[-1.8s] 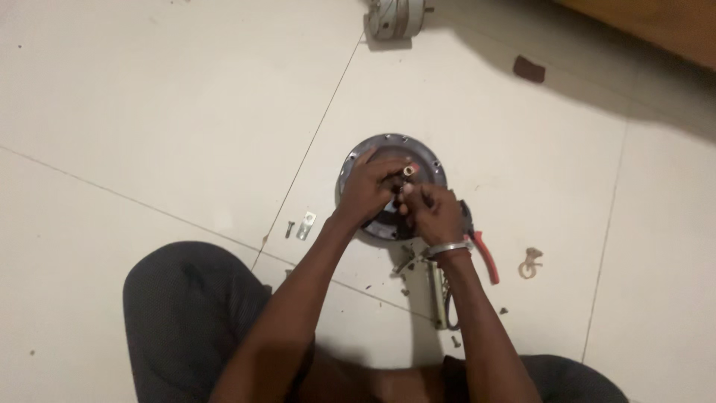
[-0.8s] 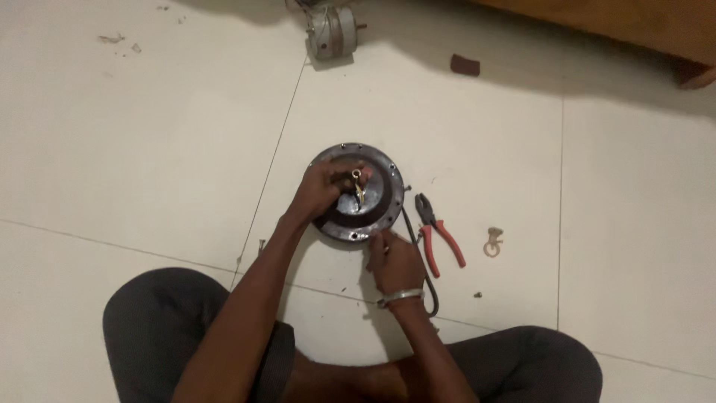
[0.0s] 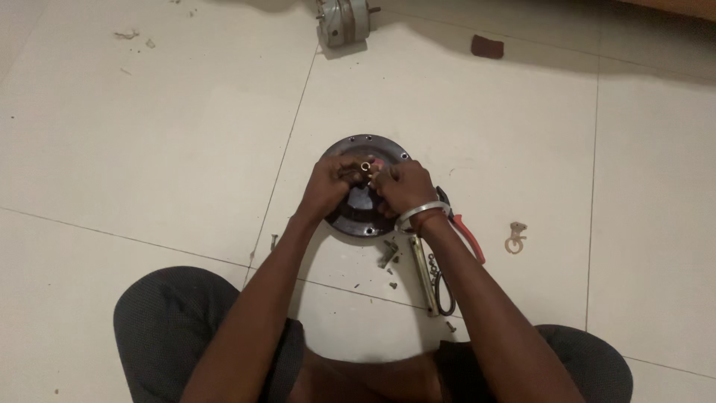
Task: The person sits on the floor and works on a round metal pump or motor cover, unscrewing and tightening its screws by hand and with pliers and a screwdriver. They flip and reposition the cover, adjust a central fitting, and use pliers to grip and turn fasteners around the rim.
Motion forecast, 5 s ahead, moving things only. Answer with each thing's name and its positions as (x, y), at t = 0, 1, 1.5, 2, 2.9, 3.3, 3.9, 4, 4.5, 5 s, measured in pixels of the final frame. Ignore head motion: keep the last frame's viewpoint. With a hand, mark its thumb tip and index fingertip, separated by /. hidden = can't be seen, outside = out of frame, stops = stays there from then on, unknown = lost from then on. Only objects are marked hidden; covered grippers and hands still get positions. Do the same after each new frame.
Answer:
left hand: (359, 179)/(373, 165) (360, 178)/(375, 166) (375, 189)/(371, 150) (370, 181)/(368, 160) (380, 180)/(381, 166) (383, 178)/(381, 165) (377, 178)/(378, 165) (379, 178)/(382, 165) (381, 182)/(381, 168) (389, 183)/(388, 165)
right hand: (376, 171)/(377, 190) (379, 173)/(386, 185) (442, 236)/(435, 244) (379, 184)/(378, 174) (392, 162)/(396, 178) (393, 172)/(395, 167) (394, 180)/(391, 175) (398, 184)/(399, 178) (398, 174)/(409, 182) (395, 165)/(409, 164)

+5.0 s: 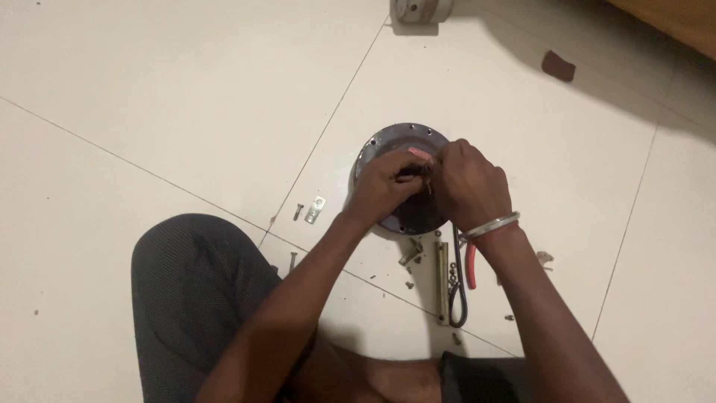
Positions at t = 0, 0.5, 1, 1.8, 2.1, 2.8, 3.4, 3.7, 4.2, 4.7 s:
left hand: (421, 181)/(425, 162) (421, 179)/(426, 161) (416, 179)/(423, 161) (415, 176)/(428, 157) (426, 175)/(428, 158) (436, 170)/(430, 158) (429, 162)/(431, 160) (433, 163)/(429, 166) (431, 164)/(436, 163) (438, 177)/(435, 168)
right hand: (435, 164)/(449, 166) (451, 157)/(446, 173) (429, 189)/(421, 197) (432, 175)/(441, 175) (435, 171)/(450, 170) (435, 150)/(449, 156) (448, 164)/(443, 181) (438, 178)/(439, 179) (439, 165)/(445, 185) (440, 157)/(447, 160)

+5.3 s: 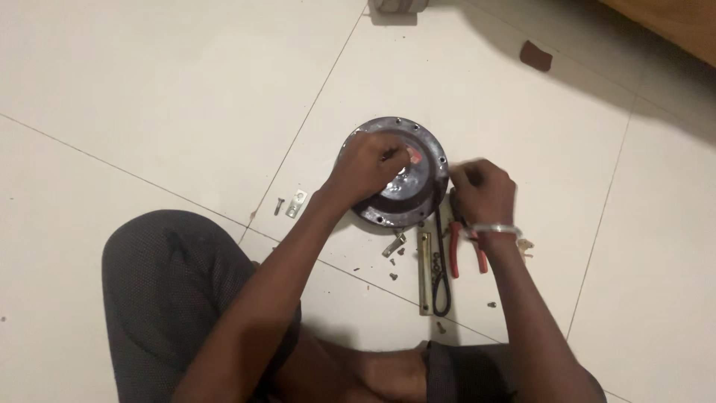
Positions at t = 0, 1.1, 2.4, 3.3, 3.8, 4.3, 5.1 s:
red-handled pliers: (462, 229) (455, 225) (474, 256) stops
dark loop-handled screwdriver: (442, 257) (442, 257) (439, 260) (387, 292) (365, 281) (372, 290) (424, 257)
left hand: (408, 154)/(404, 155) (396, 147)/(397, 153) (395, 156)/(391, 158) (396, 151)/(396, 161) (402, 156)/(398, 165) (413, 182)/(398, 147) (412, 157)/(405, 127)
right hand: (452, 170)/(458, 178) (447, 215)/(467, 225) (426, 274)/(438, 276) (358, 333)/(365, 317) (354, 286)/(354, 272) (358, 298)/(349, 296) (412, 270)/(400, 286)

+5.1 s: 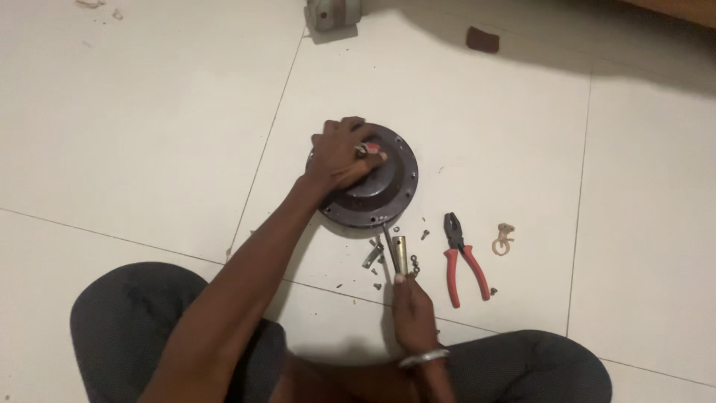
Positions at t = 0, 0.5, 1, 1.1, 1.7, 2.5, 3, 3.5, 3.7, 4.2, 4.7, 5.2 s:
red-handled pliers: (460, 252) (460, 252) (460, 252) (460, 252) (460, 252) (470, 249) (316, 271) (322, 272) (329, 276) (333, 272) (337, 269) (322, 268)
dark loop-handled screwdriver: (395, 262) (392, 257) (391, 254) (391, 253) (381, 252) (372, 249) stops
left hand: (382, 160)/(372, 132) (381, 176)/(374, 147) (386, 165)/(360, 135) (381, 179)/(329, 136) (346, 235)/(346, 222) (479, 253)/(469, 269) (328, 282)/(311, 289) (326, 291)/(320, 301) (332, 296)/(318, 298) (339, 291)/(321, 298) (333, 293)/(330, 290) (325, 293)/(310, 289)
right hand: (401, 274)/(393, 293) (396, 258)/(385, 283) (391, 257)/(382, 280) (392, 255)/(382, 277) (378, 256)/(369, 277) (382, 256)/(372, 266) (374, 257)/(364, 278) stops

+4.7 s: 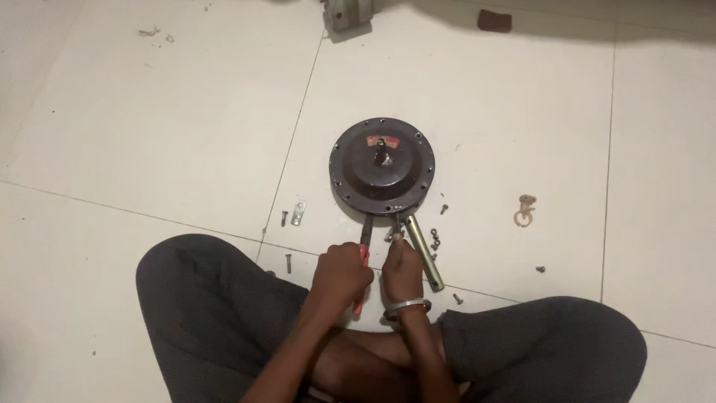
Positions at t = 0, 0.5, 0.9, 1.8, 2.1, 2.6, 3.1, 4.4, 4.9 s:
red-handled pliers: (364, 249) (350, 250) (360, 247) (354, 254) (343, 248) (350, 254) (350, 244) (365, 242) (372, 240)
left hand: (361, 271)/(358, 269) (355, 273)/(341, 270) (358, 264)/(344, 273) (354, 288)/(341, 291) (338, 275)/(328, 276) (337, 281)/(328, 284) (348, 262)/(333, 275) (369, 248)/(370, 270) (379, 253)/(376, 267)
right hand: (397, 235)/(391, 258) (396, 236)/(390, 258) (397, 237)/(390, 259) (395, 237)/(389, 257) (396, 236)/(389, 255) (393, 235)/(387, 259) (394, 235)/(388, 255) (398, 233)/(392, 251) (406, 228)/(404, 243)

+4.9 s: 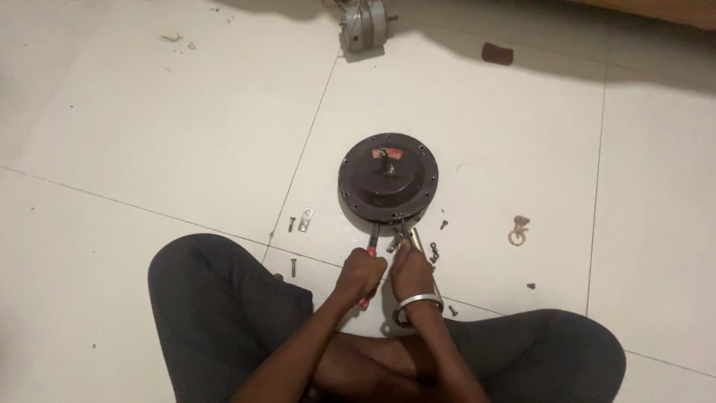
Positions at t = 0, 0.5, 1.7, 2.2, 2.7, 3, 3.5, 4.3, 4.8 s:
red-handled pliers: (371, 251) (375, 253) (382, 254) (366, 254) (360, 255) (356, 254) (334, 233) (324, 231) (295, 224)
dark loop-handled screwdriver: (404, 235) (407, 235) (443, 227) (443, 227) (440, 226) (423, 247) (396, 255) (397, 251) (403, 252)
left hand: (378, 263)/(375, 276) (383, 264)/(378, 276) (385, 280)/(382, 286) (367, 264)/(357, 274) (360, 264)/(350, 275) (358, 262)/(355, 273) (332, 243)/(326, 245) (319, 242)/(303, 251) (293, 229)/(275, 220)
right hand: (404, 241)/(401, 255) (408, 240)/(404, 260) (449, 234)/(450, 244) (447, 231)/(449, 238) (445, 231)/(441, 233) (429, 251)/(433, 276) (395, 265)/(392, 276) (397, 263)/(393, 273) (404, 263)/(401, 273)

